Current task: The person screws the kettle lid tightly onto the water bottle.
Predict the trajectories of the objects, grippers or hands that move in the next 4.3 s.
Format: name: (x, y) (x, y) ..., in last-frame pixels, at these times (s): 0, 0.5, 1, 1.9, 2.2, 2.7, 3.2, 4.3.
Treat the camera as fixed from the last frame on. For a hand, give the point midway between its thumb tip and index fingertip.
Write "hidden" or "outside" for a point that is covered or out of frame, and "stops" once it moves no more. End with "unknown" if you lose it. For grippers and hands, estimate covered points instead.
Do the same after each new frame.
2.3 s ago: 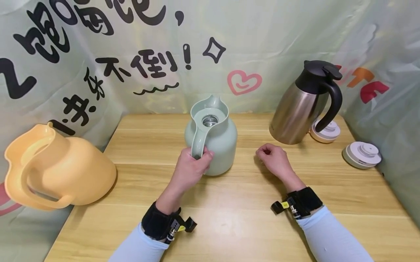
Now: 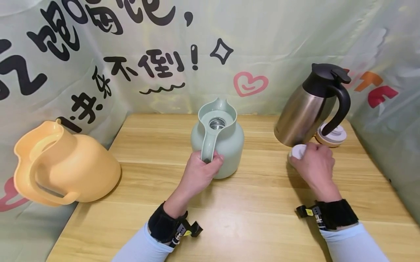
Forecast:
green and white kettle lid: (300, 155) (266, 150) (267, 150) (274, 123) (271, 91) (228, 97) (221, 111) (222, 115)
left hand: (223, 163) (223, 163) (224, 164) (234, 165) (246, 166) stops
right hand: (304, 154) (272, 149) (273, 155) (283, 125) (279, 88) (230, 90) (222, 108) (226, 113)

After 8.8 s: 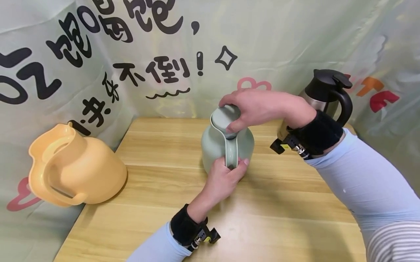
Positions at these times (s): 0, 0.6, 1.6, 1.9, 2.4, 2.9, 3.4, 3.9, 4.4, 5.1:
pale green kettle: (228, 148) (228, 148) (227, 148) (228, 148) (228, 147) (227, 147) (226, 142) (226, 138) (231, 138) (255, 123)
green and white kettle lid: (227, 119) (227, 119) (226, 120) (228, 121) (229, 120) (229, 120) (228, 113) (227, 110) (234, 108) (264, 92)
left hand: (249, 167) (250, 167) (247, 167) (246, 168) (247, 168) (247, 168) (245, 160) (236, 166) (235, 187) (241, 203)
right hand: (229, 119) (227, 118) (227, 122) (229, 117) (232, 120) (232, 120) (241, 114) (228, 145) (248, 138) (276, 119)

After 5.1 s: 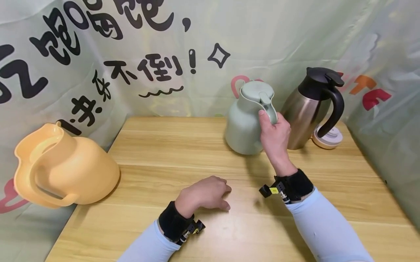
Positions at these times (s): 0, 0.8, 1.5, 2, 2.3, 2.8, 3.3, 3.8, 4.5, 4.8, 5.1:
pale green kettle: (248, 122) (254, 115) stops
green and white kettle lid: (257, 91) (263, 84) stops
orange kettle: (70, 167) (70, 167) (70, 167) (70, 167) (70, 167) (70, 167) (73, 166) (73, 166) (112, 153) (141, 150) (171, 149)
left hand: (234, 202) (230, 204) (227, 198) (195, 169) (150, 151) (31, 137) (28, 155) (35, 154) (87, 136) (126, 130) (158, 129)
right hand: (268, 118) (272, 107) (277, 123) (267, 157) (259, 166) (257, 167) (255, 167) (253, 168) (259, 165) (261, 165) (264, 163)

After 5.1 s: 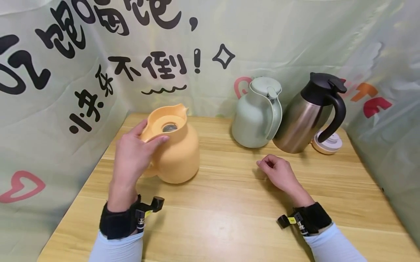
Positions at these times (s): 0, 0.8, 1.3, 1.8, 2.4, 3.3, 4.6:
orange kettle: (173, 147) (221, 156) (221, 156) (221, 157) (221, 157) (222, 156) (224, 159)
orange and white kettle lid: (327, 143) (327, 143) (327, 143) (329, 141) (329, 143) (316, 161) (225, 123)
left hand: (161, 126) (213, 132) (209, 135) (208, 135) (209, 135) (209, 134) (216, 136)
right hand: (264, 165) (275, 160) (334, 148) (338, 142) (334, 144) (320, 162) (226, 123)

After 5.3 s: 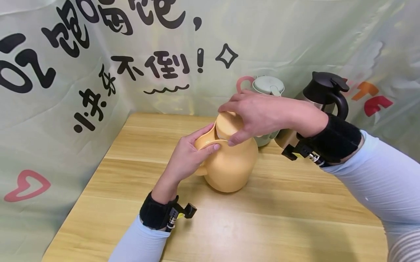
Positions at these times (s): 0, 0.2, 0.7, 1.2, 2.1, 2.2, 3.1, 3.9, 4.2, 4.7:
right hand: (230, 126) (233, 123) (234, 121) (231, 122) (233, 122) (233, 121) (237, 114) (231, 122) (237, 119) (230, 126)

